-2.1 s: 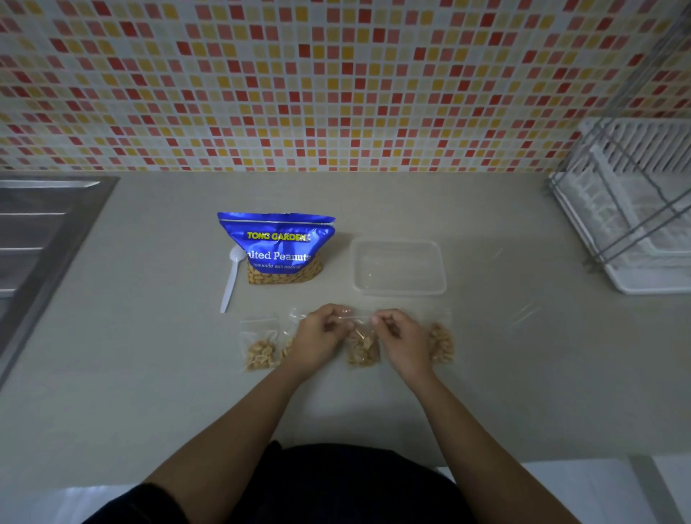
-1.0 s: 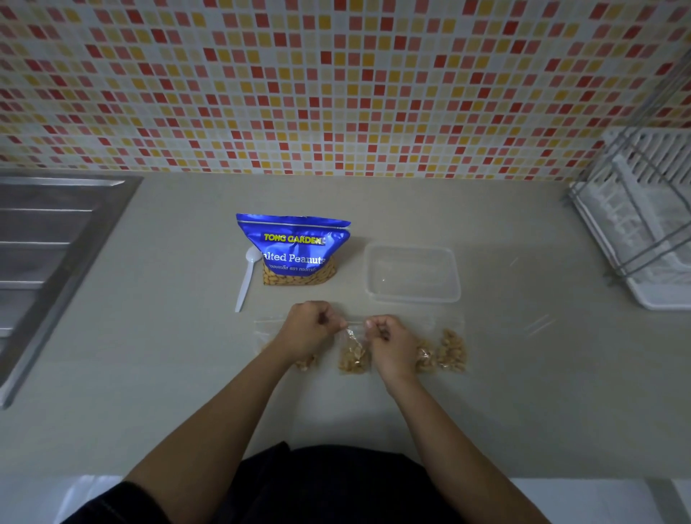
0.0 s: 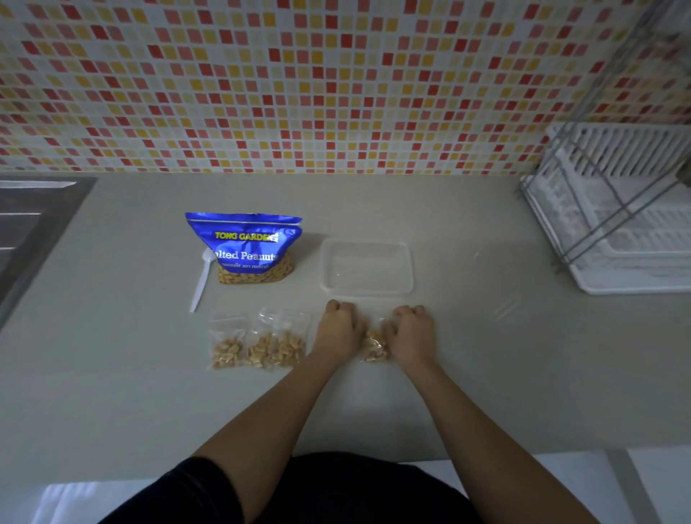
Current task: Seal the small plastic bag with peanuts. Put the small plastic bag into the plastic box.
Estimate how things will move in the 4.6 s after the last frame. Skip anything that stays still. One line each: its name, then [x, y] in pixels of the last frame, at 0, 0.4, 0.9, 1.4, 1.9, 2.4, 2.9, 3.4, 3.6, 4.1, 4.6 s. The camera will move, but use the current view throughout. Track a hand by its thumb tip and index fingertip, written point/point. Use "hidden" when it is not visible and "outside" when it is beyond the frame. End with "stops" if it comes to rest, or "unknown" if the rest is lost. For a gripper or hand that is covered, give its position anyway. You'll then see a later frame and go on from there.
small clear bag of peanuts: [375, 341] [373, 339] [355, 345] [352, 341] [333, 344] stops
small clear bag of peanuts: hidden hidden hidden hidden [404, 338] [375, 347] [366, 352] [365, 349] stops
left hand: [360, 317]/[349, 313] [359, 321]/[354, 310] [351, 318]/[349, 319] [338, 319]/[332, 322] [327, 335]/[312, 316] [366, 328]/[360, 313] [361, 327]/[360, 327] [349, 322]/[343, 327] [346, 318]/[340, 323] [323, 270]/[316, 276] [329, 271]/[316, 263]
right hand: [386, 323]/[396, 317] [382, 321]/[383, 315] [362, 318]/[360, 319] [359, 316]/[358, 318] [405, 323]/[419, 311] [371, 333]/[377, 325] [372, 327]/[372, 326] [378, 321]/[376, 322] [378, 316]/[376, 318] [403, 279]/[417, 272] [395, 282]/[410, 269]

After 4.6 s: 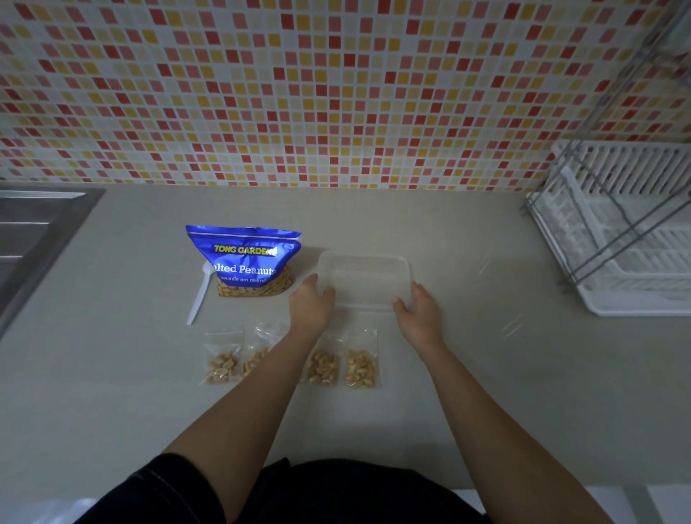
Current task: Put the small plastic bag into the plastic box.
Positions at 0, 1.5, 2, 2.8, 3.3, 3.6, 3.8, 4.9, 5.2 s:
small clear bag of peanuts: [284, 364] [284, 364] [284, 364] [284, 364] [284, 364] [283, 354] [288, 352] [379, 281] [378, 284]
small clear bag of peanuts: [322, 362] [322, 362] [339, 366] [351, 287] [344, 284] [344, 284] [344, 284] hidden hidden
small clear bag of peanuts: [361, 363] [361, 363] [368, 362] [373, 288] [372, 286] [372, 286] [372, 286] hidden hidden
small clear bag of peanuts: [221, 361] [221, 361] [221, 361] [221, 361] [221, 361] [225, 363] [209, 360] [330, 274] [347, 278]
small clear bag of peanuts: [256, 354] [256, 354] [256, 354] [256, 354] [256, 354] [256, 354] [256, 354] [365, 284] [366, 288]
clear plastic box lid: [364, 280] [453, 301] stops
left hand: [327, 287]/[314, 278] [314, 313]/[308, 306] [344, 360]/[332, 339] [345, 281]/[342, 288] [270, 323]/[270, 317] [234, 364]/[207, 346] [217, 353]/[181, 343] [341, 278]/[329, 266] [347, 278]/[336, 267]
right hand: [394, 300]/[411, 286] [436, 337]/[440, 321] [364, 378]/[364, 360] [379, 291]/[383, 283] [340, 306]/[336, 303] [279, 365]/[288, 354] [282, 371]/[284, 353] [390, 293]/[389, 265] [380, 294]/[378, 278]

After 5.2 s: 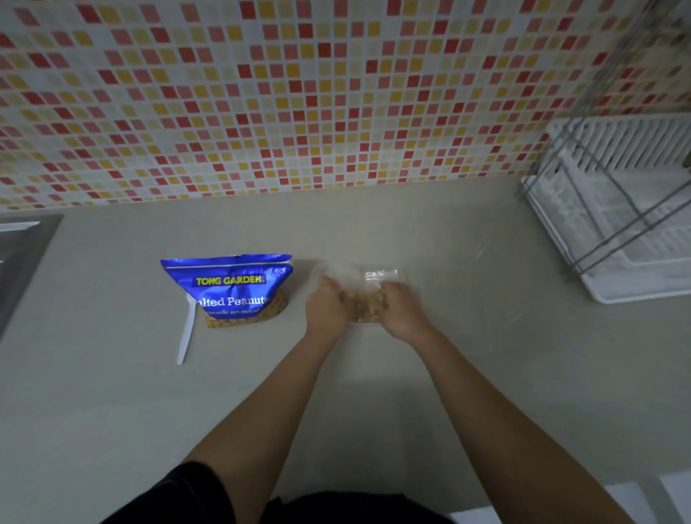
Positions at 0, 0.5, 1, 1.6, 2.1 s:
clear plastic box lid: [452, 305] [452, 305] [456, 306] [417, 287] [361, 294]
left hand: [345, 295]/[332, 283] [336, 322]/[332, 319] [317, 314]/[320, 305] [369, 282]/[363, 266] [314, 305]/[316, 298]
right hand: [382, 308]/[378, 289] [391, 309]/[381, 282] [442, 336]/[479, 321] [470, 264]/[470, 255] [402, 273]/[405, 255]

